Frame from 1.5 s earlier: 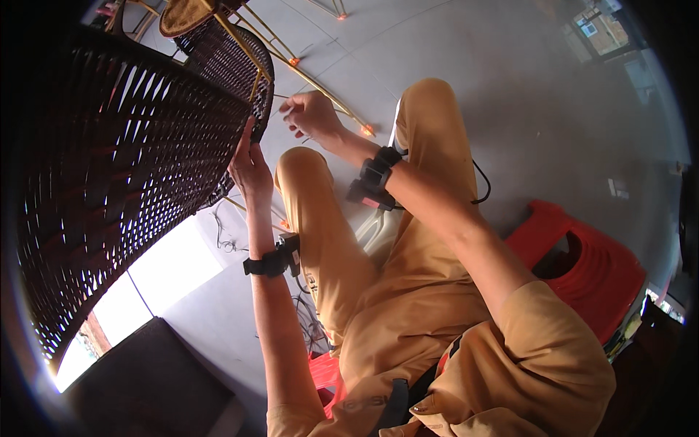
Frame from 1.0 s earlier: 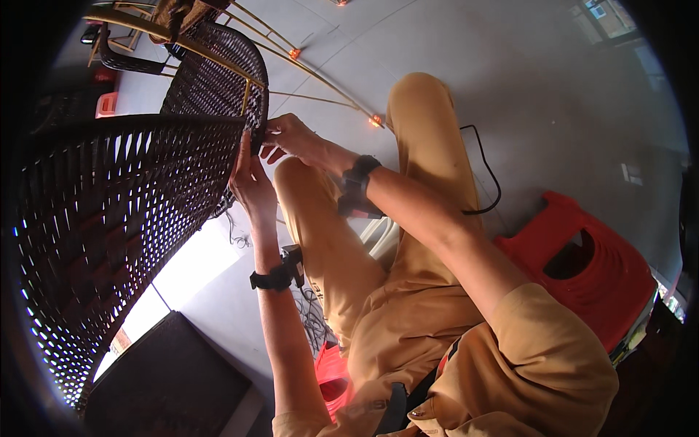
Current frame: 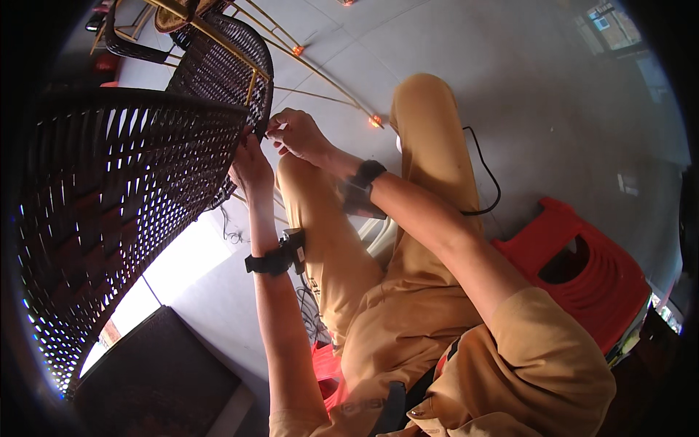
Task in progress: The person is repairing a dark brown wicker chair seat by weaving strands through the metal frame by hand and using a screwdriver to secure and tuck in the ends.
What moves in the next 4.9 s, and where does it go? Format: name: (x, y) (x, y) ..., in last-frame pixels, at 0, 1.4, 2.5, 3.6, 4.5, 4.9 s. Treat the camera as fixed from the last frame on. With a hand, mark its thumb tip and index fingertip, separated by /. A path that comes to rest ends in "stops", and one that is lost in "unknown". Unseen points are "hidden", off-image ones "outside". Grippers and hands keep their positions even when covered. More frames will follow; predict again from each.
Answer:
dark brown wicker strand: (266, 134) (264, 135) (250, 124) (266, 124) hidden hidden
left hand: (248, 136)/(248, 126) (251, 137)/(254, 134) (247, 134)/(244, 127) (265, 138)/(259, 129) (274, 117)/(270, 117) (275, 116)/(270, 114)
right hand: (269, 132)/(267, 134) (272, 134)/(267, 139) (252, 126)/(253, 129) (255, 124)/(267, 121) (261, 113)/(269, 108) (259, 113)/(269, 109)

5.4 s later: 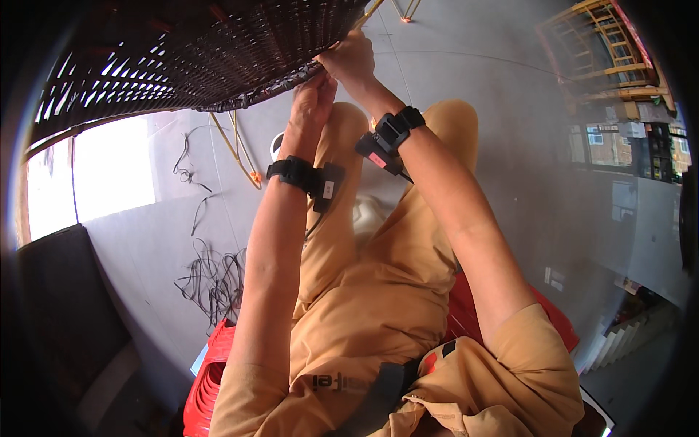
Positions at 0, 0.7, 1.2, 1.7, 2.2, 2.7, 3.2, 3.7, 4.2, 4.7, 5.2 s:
dark brown wicker strand: hidden hidden hidden hidden hidden hidden hidden (346, 70) (321, 82) (317, 78) (316, 78)
left hand: (324, 66)/(323, 59) (327, 66)/(322, 59) (326, 67)/(322, 62) (327, 68)/(322, 63) (326, 69)/(321, 63) (327, 68)/(323, 64) (319, 72)/(314, 65) (309, 75)/(308, 70) (310, 84)/(311, 81) (300, 88)/(304, 80) (308, 83)/(312, 70)
right hand: (311, 50)/(324, 48) (315, 46)/(327, 42) (314, 44)/(327, 45) (315, 46)/(327, 46) (315, 48)/(328, 45) (314, 52)/(327, 48) (321, 61)/(337, 48) (359, 69)/(364, 74) (327, 78)/(320, 75) (319, 79)/(309, 81) (308, 83)/(305, 87)

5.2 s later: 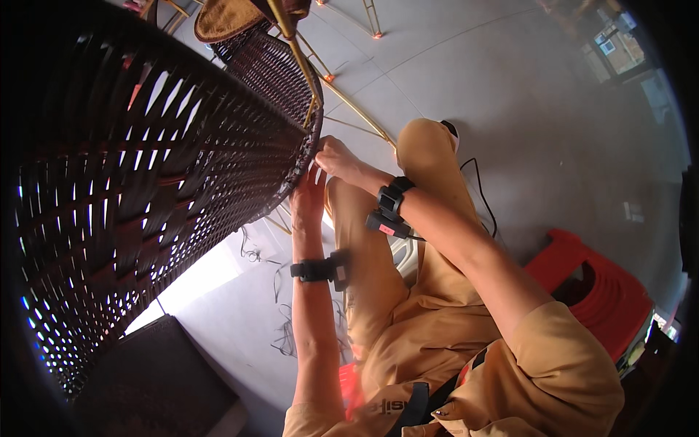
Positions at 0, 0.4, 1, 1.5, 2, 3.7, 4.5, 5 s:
left hand: (304, 166)/(302, 153) (295, 167)/(296, 159) (296, 170)/(294, 165) (299, 173)/(298, 172) (299, 168)/(296, 165) (324, 200)/(283, 179) unknown
right hand: (308, 161)/(307, 166) (316, 164)/(309, 163) (312, 171)/(304, 167) (313, 180)/(303, 173) (303, 169)/(303, 162) (304, 178)/(292, 172) (301, 159)/(300, 160) (301, 161)/(302, 157)

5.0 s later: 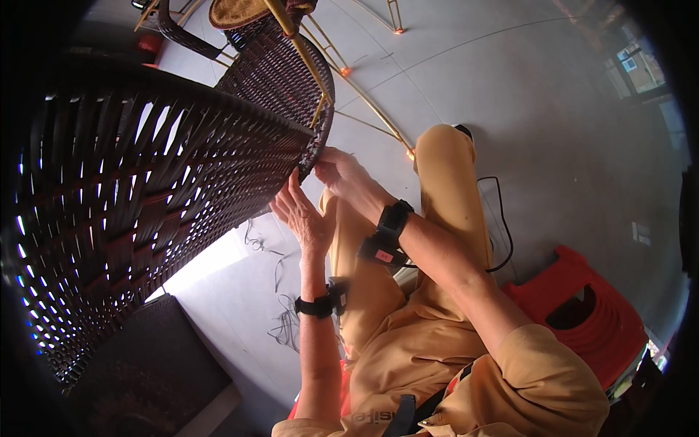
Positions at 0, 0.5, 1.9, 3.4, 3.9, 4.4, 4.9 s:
left hand: (335, 194)/(294, 168) (335, 193)/(294, 168) (297, 158)/(296, 152) (282, 160)/(280, 144) (270, 160)/(273, 149) (275, 162)/(271, 152) (274, 158)/(277, 146)
right hand: (317, 152)/(318, 148) (317, 148)/(314, 147) (317, 156)/(317, 151) (308, 153)/(301, 149) (310, 154)/(302, 149) (314, 151)/(305, 148) (314, 152)/(310, 145)

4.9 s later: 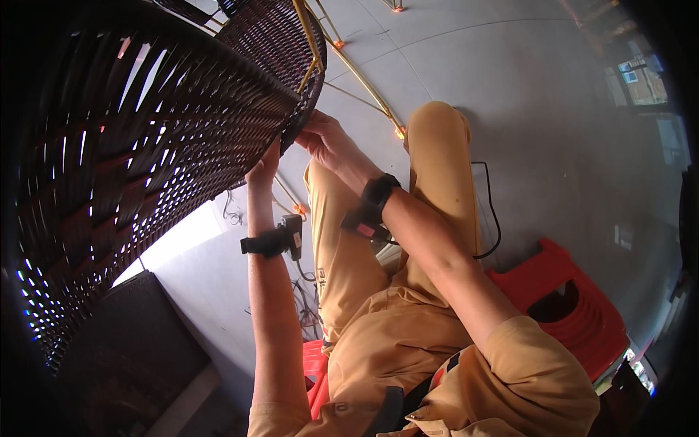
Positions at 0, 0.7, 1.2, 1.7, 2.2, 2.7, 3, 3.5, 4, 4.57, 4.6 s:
left hand: (255, 127)/(260, 115) (273, 122)/(270, 111) (278, 124)/(273, 114) (275, 124)/(273, 115) (274, 122)/(271, 113) (275, 121)/(273, 113) (279, 122)/(277, 115) (282, 123)/(277, 114) (282, 115)/(272, 107) (266, 124)/(257, 113) (266, 125)/(256, 114)
right hand: (298, 120)/(295, 114) (298, 119)/(298, 113) (300, 119)/(293, 109) (301, 120)/(292, 114) (298, 119)/(295, 113) (300, 118)/(302, 114) (298, 122)/(297, 116) (297, 125)/(294, 118) (295, 122)/(290, 117) (333, 99)/(332, 92) (331, 96)/(330, 90)

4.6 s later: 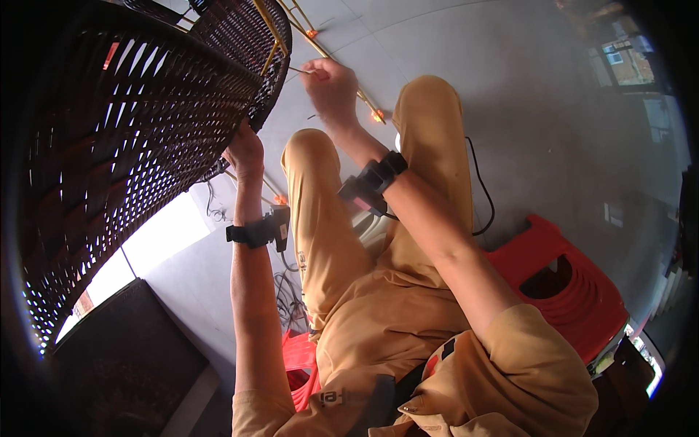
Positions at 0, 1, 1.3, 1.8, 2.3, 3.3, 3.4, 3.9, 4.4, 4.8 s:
dark brown wicker strand: (312, 115) (261, 102) (258, 108) (269, 93) (278, 79) (264, 105) (270, 96) hidden hidden hidden
left hand: (241, 114)/(232, 105) (259, 126)/(243, 112) (256, 128)/(245, 110) (263, 122)/(249, 112) (267, 120)/(252, 109) (267, 124)/(251, 108) (268, 128)/(248, 113) (273, 133)/(248, 112) stops
right hand: (304, 80)/(302, 74) (265, 100)/(263, 104) (264, 101)/(260, 103) (274, 86)/(269, 93) (286, 67)/(280, 74) (263, 104)/(262, 106) (267, 102)/(268, 93) (268, 88)/(268, 93) (268, 87)/(267, 94) (276, 93)/(275, 81)

